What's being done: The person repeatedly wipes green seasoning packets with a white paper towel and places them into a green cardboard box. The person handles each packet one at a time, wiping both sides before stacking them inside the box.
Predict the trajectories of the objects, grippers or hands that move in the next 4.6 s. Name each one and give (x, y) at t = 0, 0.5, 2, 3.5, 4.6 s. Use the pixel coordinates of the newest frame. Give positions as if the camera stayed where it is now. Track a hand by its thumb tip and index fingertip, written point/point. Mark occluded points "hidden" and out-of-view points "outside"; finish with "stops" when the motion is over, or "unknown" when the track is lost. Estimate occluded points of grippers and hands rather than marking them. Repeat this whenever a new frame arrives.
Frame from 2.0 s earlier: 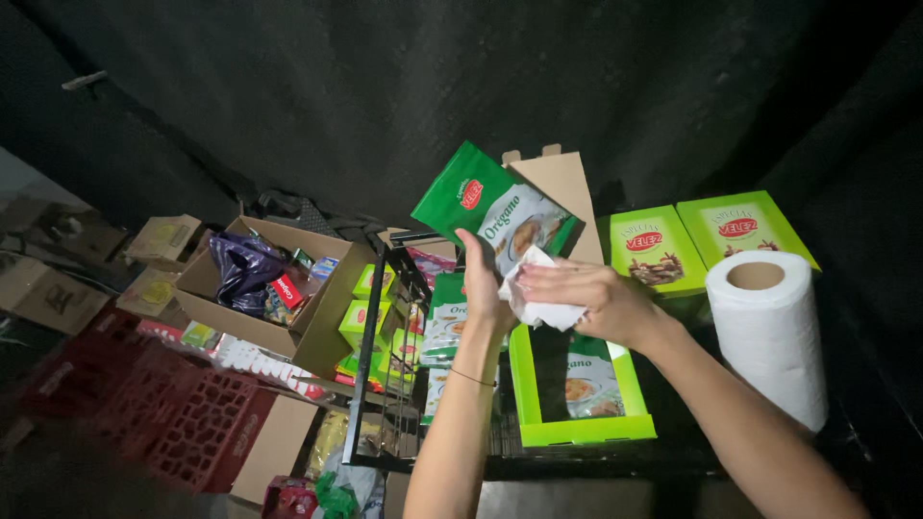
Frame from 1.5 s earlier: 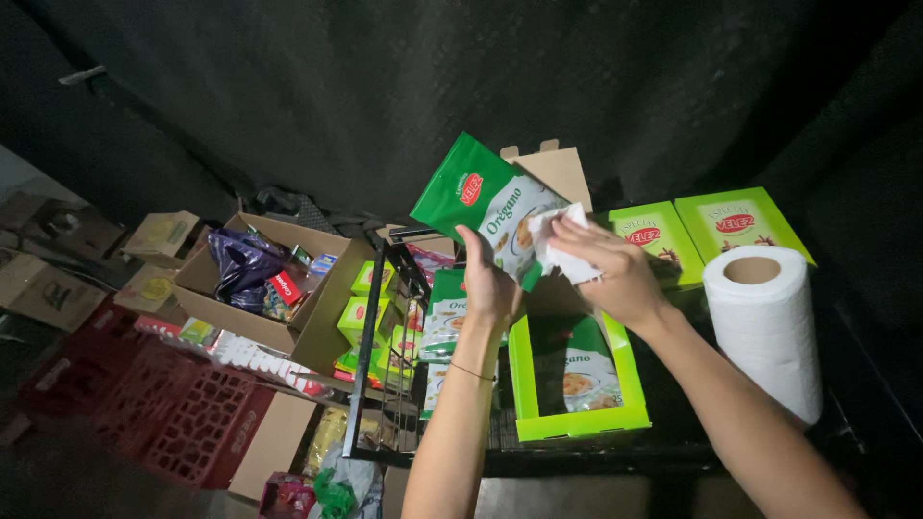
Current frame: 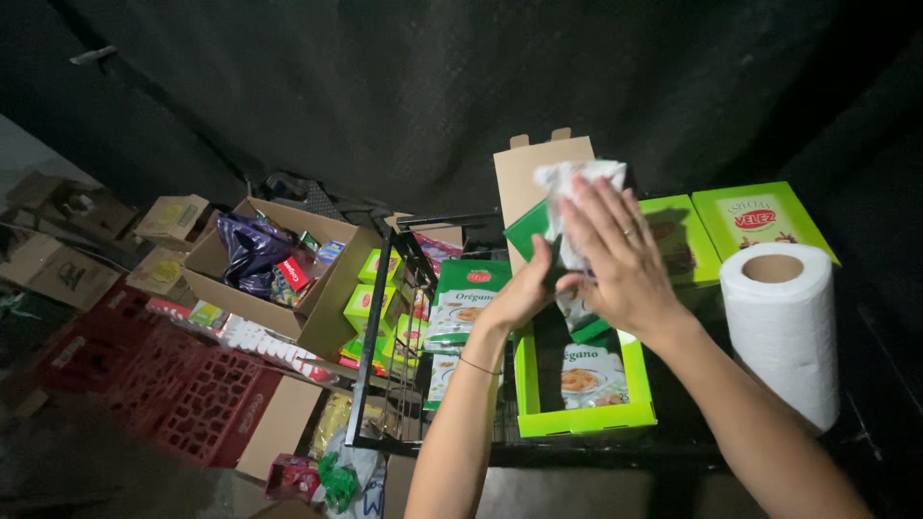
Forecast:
crumpled white paper towel: (577, 205) (548, 235) (646, 185) (544, 242) (591, 189)
green oregano packet: (555, 252) (519, 211) (517, 199) (547, 194) (549, 234)
left hand: (547, 233)/(589, 234) (471, 226)/(532, 202) (501, 221)/(508, 206) (490, 231)/(584, 223) (530, 226)/(569, 217)
right hand: (551, 300)/(562, 210) (533, 313)/(527, 244) (659, 206)/(654, 185) (558, 278)/(528, 258) (551, 267)/(576, 194)

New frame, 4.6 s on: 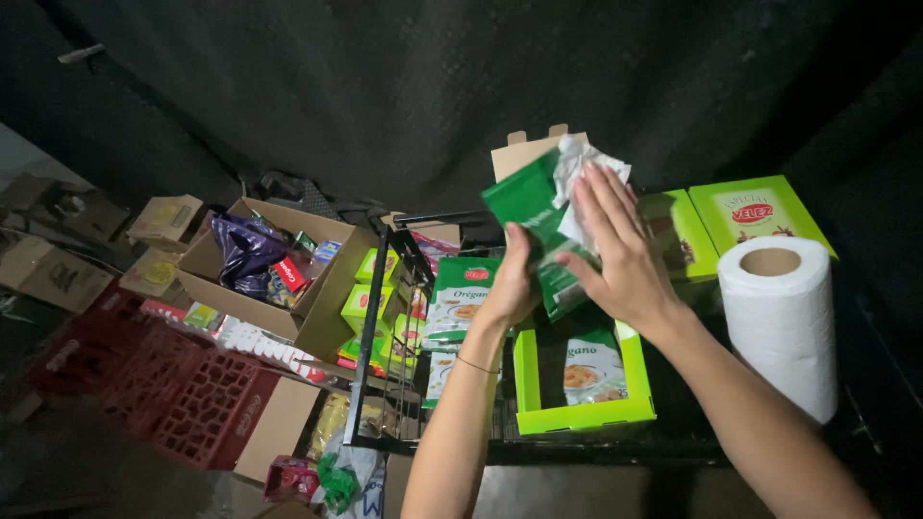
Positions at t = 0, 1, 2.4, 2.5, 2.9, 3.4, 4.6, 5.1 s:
crumpled white paper towel: (587, 185) (632, 218) (605, 206) (590, 211) (591, 212) (581, 218) (563, 220) (606, 173)
green oregano packet: (545, 231) (546, 178) (556, 265) (558, 303) (581, 325) (591, 341) (591, 359) (591, 359)
green oregano packet: (461, 297) (461, 297) (461, 297) (461, 297) (461, 297) (461, 297) (473, 279) (520, 177)
left hand: (526, 222)/(566, 214) (526, 225)/(512, 189) (529, 283)/(519, 238) (533, 319)/(527, 270) (545, 373)/(555, 307) (559, 397)/(579, 330) (457, 303)/(444, 271) (497, 189)/(485, 158)
right hand: (548, 264)/(572, 190) (576, 228)/(607, 241) (605, 225)/(601, 213) (606, 224)/(600, 211) (607, 223)/(604, 211) (602, 231)/(590, 214) (587, 239)/(562, 217) (620, 206)/(612, 183)

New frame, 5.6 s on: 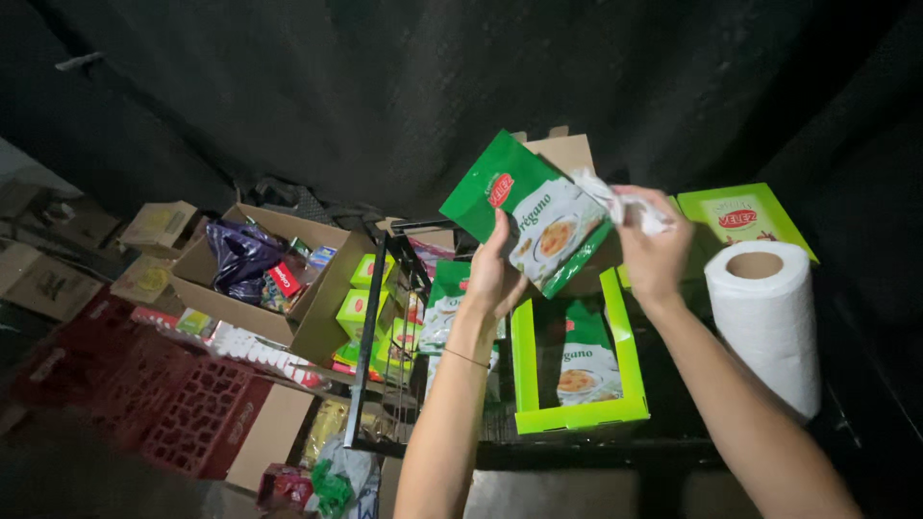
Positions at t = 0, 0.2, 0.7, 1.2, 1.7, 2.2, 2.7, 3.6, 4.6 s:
crumpled white paper towel: (617, 202) (598, 209) (547, 269) (532, 248) (536, 219) (574, 209) (547, 220) (627, 208) (552, 212)
green oregano packet: (526, 212) (506, 209) (506, 202) (533, 205) (572, 206) (537, 204) (537, 193) (528, 201) (518, 201)
left hand: (509, 215)/(538, 213) (490, 215)/(525, 210) (467, 207)/(521, 202) (465, 224)/(546, 213) (547, 256)/(568, 257) (506, 220)/(559, 215) (467, 253)/(502, 180) (505, 208)/(533, 212) (502, 225)/(562, 219)
right hand: (614, 216)/(617, 198) (607, 228)/(598, 223) (551, 292)/(544, 286) (546, 284)/(519, 260) (524, 312)/(519, 235) (536, 294)/(559, 202) (567, 264)/(548, 229) (599, 217)/(616, 207) (538, 299)/(544, 212)

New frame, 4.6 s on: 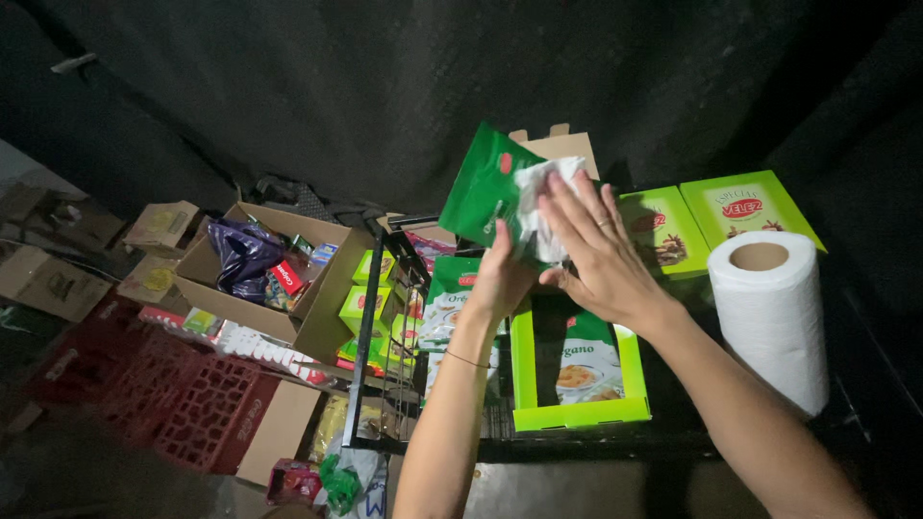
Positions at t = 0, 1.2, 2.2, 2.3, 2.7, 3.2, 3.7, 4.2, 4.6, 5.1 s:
crumpled white paper towel: (547, 205) (545, 203) (621, 169) (621, 171) (614, 174) (598, 180) (592, 186) (589, 186) (587, 189) (603, 180)
green oregano packet: (505, 195) (507, 200) (585, 282) (600, 298) (602, 335) (592, 385) (598, 359) (583, 355) stops
green oregano packet: (448, 300) (448, 300) (448, 300) (448, 300) (448, 300) (448, 300) (448, 300) (448, 300) (474, 299) (445, 178)
left hand: (496, 218)/(559, 212) (483, 221)/(537, 205) (569, 309)/(574, 290) (561, 320)/(570, 299) (576, 404)/(607, 319) (569, 376)/(584, 340) (592, 399)/(595, 351) (543, 346)/(539, 328) (484, 320)/(440, 298) (475, 202)/(429, 163)
right hand: (534, 294)/(539, 205) (524, 303)/(540, 212) (651, 190)/(640, 186) (652, 189)/(640, 183) (648, 192)/(634, 182) (633, 198)/(618, 185) (624, 203)/(607, 189) (618, 211)/(603, 191) (615, 215)/(604, 190) (631, 211)/(616, 179)

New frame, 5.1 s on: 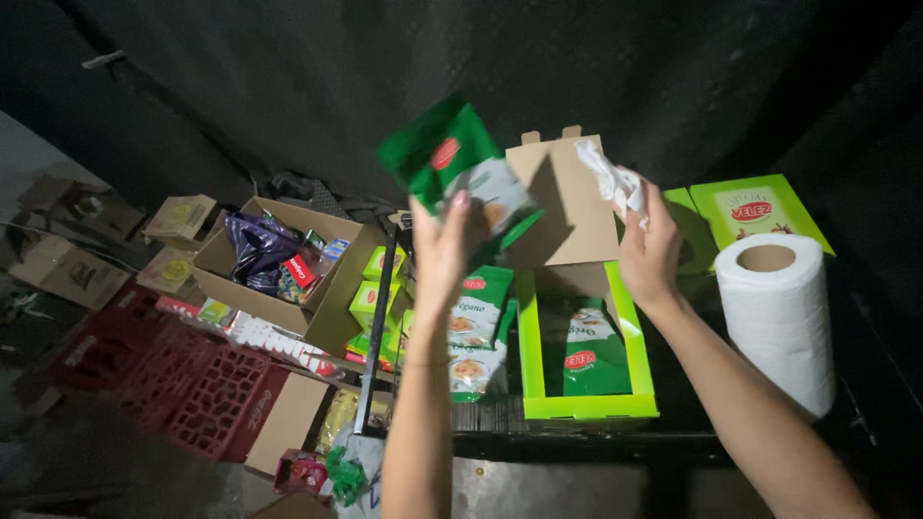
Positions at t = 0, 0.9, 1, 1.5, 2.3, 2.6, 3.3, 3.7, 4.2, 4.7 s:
crumpled white paper towel: (613, 183) (523, 275) (522, 281) (554, 203) (594, 179) (535, 231) (670, 202) (636, 227) (606, 193) (544, 244)
green oregano packet: (461, 176) (481, 188) (482, 184) (504, 205) (557, 227) (528, 199) (568, 174) (536, 205) (508, 203) (495, 199)
left hand: (487, 202)/(444, 163) (459, 222)/(465, 214) (461, 213)/(471, 210) (476, 222)/(537, 201) (539, 223)/(589, 223) (488, 221)/(542, 200) (540, 232)/(500, 211) (526, 229)/(544, 216) (503, 212)/(536, 200) (476, 219)/(534, 203)
right hand: (639, 214)/(625, 183) (573, 285)/(513, 282) (573, 287)/(510, 287) (558, 262)/(543, 216) (556, 291)/(574, 189) (524, 348)/(522, 239) (626, 206)/(639, 194) (586, 223)/(603, 217) (612, 209)/(605, 209) (552, 276)/(545, 273)

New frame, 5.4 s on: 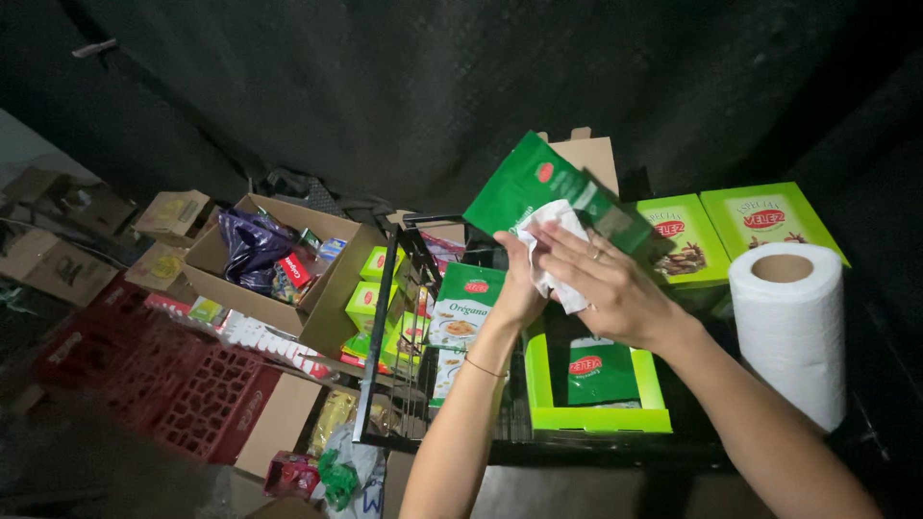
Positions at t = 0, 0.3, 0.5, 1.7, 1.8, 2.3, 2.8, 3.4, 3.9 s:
crumpled white paper towel: (555, 252) (569, 233) (593, 194) (635, 183) (639, 182) (629, 185) (623, 187) (614, 192) (612, 199)
green oregano packet: (555, 205) (593, 212) (565, 237) (556, 206) (571, 220) (590, 310) (600, 352) stops
left hand: (503, 228)/(586, 224) (560, 254)/(601, 302) (578, 263)/(606, 273) (511, 231)/(528, 239) (533, 245)/(545, 250) (553, 339)/(603, 314) (556, 366)/(584, 355) (598, 393)/(632, 342) (575, 312)/(556, 312)
right hand: (549, 303)/(530, 263) (554, 320)/(547, 251) (575, 311)/(569, 211) (658, 197)/(644, 204) (659, 195)/(641, 206) (648, 199)/(634, 200) (638, 201)/(631, 214) (624, 210)/(615, 207) (624, 215)/(611, 208)

